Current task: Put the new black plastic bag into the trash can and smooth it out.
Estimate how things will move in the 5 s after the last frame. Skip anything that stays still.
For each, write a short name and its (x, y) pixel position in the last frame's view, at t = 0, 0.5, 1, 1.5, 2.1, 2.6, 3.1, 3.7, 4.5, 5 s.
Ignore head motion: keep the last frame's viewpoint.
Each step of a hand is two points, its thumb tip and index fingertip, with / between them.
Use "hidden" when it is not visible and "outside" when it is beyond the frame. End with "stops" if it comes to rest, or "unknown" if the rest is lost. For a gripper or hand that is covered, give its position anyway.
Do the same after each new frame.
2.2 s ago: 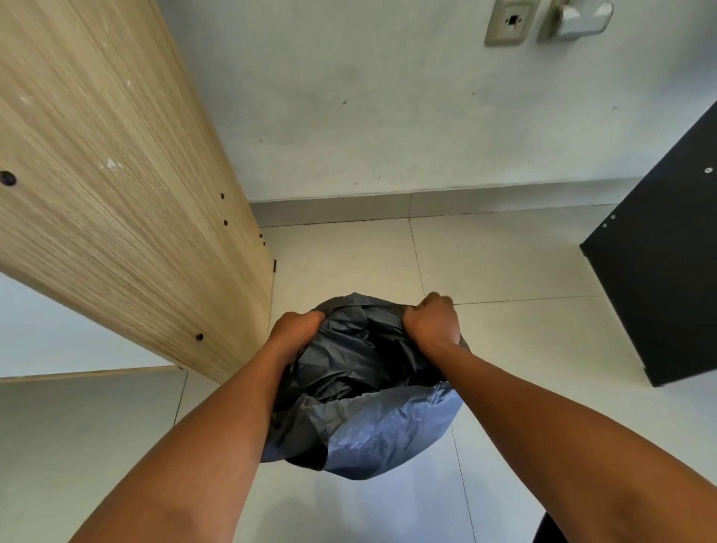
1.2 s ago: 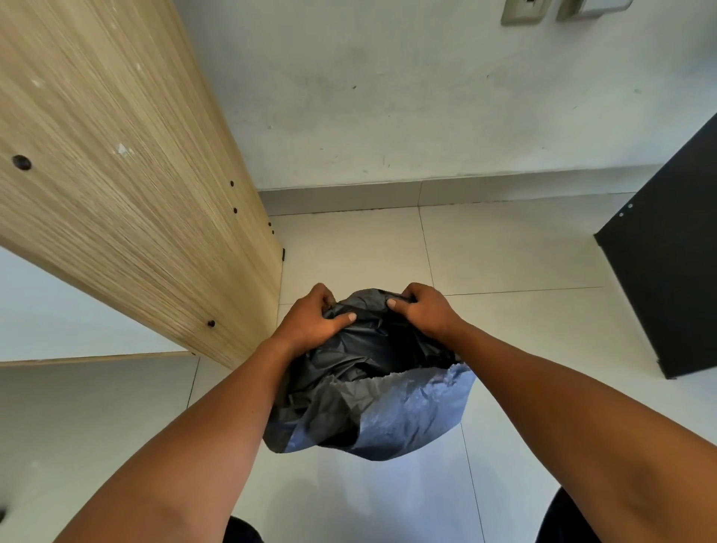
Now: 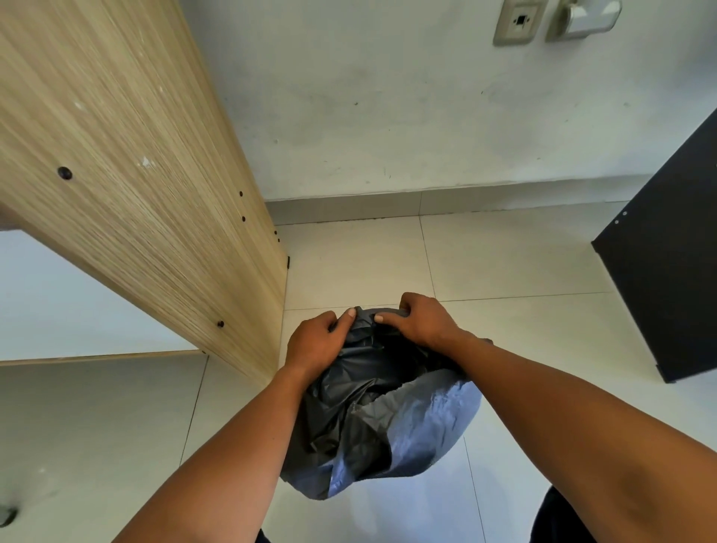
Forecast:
black plastic bag: (375, 401) (389, 413) (405, 403) (399, 414) (398, 369) (390, 383) (387, 378) (388, 370) (391, 362) (386, 356)
small round trash can: (375, 386) (384, 391) (386, 379) (385, 385) (390, 363) (381, 379) (383, 379) (385, 372) (389, 365) (386, 358)
left hand: (352, 309)/(332, 340) (368, 311)/(349, 325) (337, 305)/(326, 328) (367, 299)/(357, 314) (330, 298)/(312, 316) (366, 297)/(356, 290) (345, 304)/(331, 326) (334, 302)/(320, 321) (326, 310)/(316, 332) (323, 306)/(312, 329)
right hand: (376, 315)/(404, 320) (380, 326)/(408, 325) (393, 300)/(416, 316) (372, 319)/(402, 321) (413, 302)/(425, 319) (390, 307)/(399, 313) (408, 313)/(413, 329) (417, 290)/(430, 324) (433, 292)/(439, 319) (419, 284)/(430, 310)

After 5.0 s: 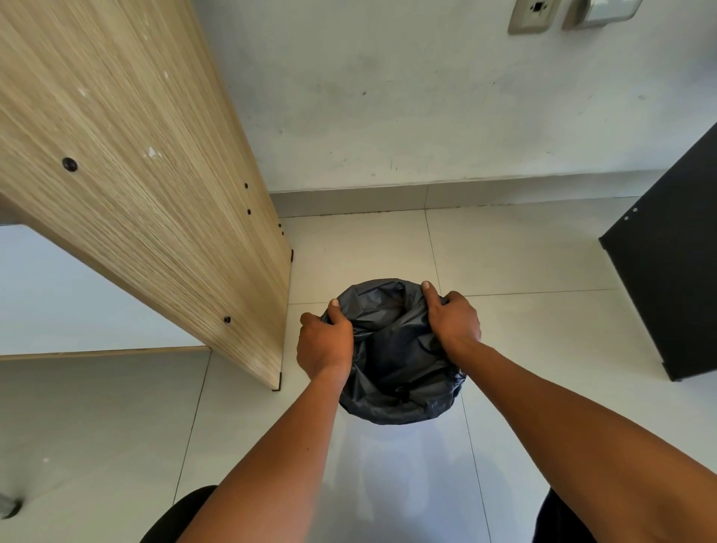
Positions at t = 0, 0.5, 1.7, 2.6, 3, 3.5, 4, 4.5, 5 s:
black plastic bag: (394, 353) (392, 342) (394, 343) (394, 346) (394, 337) (403, 330) (391, 334) (393, 339) (390, 341)
left hand: (330, 302)/(319, 325) (322, 305)/(314, 328) (325, 303)/(316, 326) (361, 370)/(361, 308) (363, 366)/(359, 311) (361, 373)/(355, 323) (366, 367)/(352, 315) (365, 361)/(354, 312) (360, 378)/(357, 330)
right hand: (428, 280)/(438, 307) (454, 285)/(458, 305) (453, 281)/(451, 301) (407, 381)/(403, 349) (365, 379)/(364, 358) (373, 352)/(373, 346) (389, 374)/(389, 352) (398, 371)/(400, 334) (405, 354)/(397, 325)

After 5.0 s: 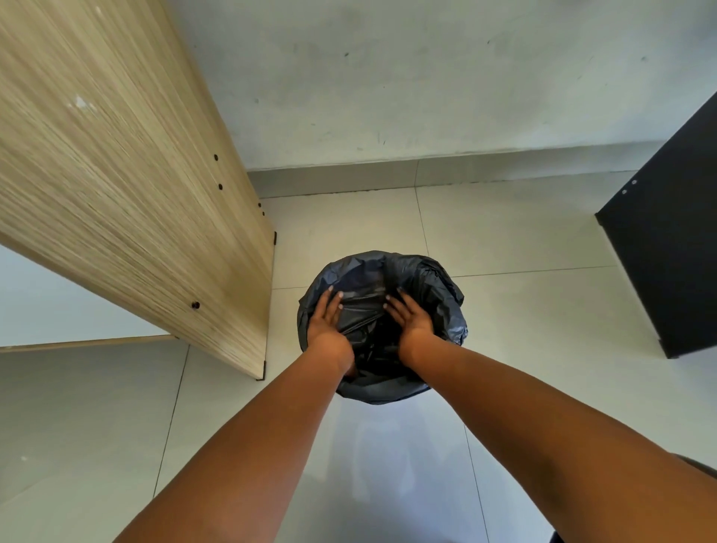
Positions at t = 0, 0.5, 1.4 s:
black plastic bag: (379, 325) (365, 322) (347, 296)
small round trash can: (379, 329) (368, 324) (349, 315)
left hand: (347, 365)/(344, 314) (346, 346)/(335, 307) (268, 288)/(275, 299)
right hand: (395, 338)/(386, 308) (370, 295)/(372, 296) (401, 285)/(410, 292)

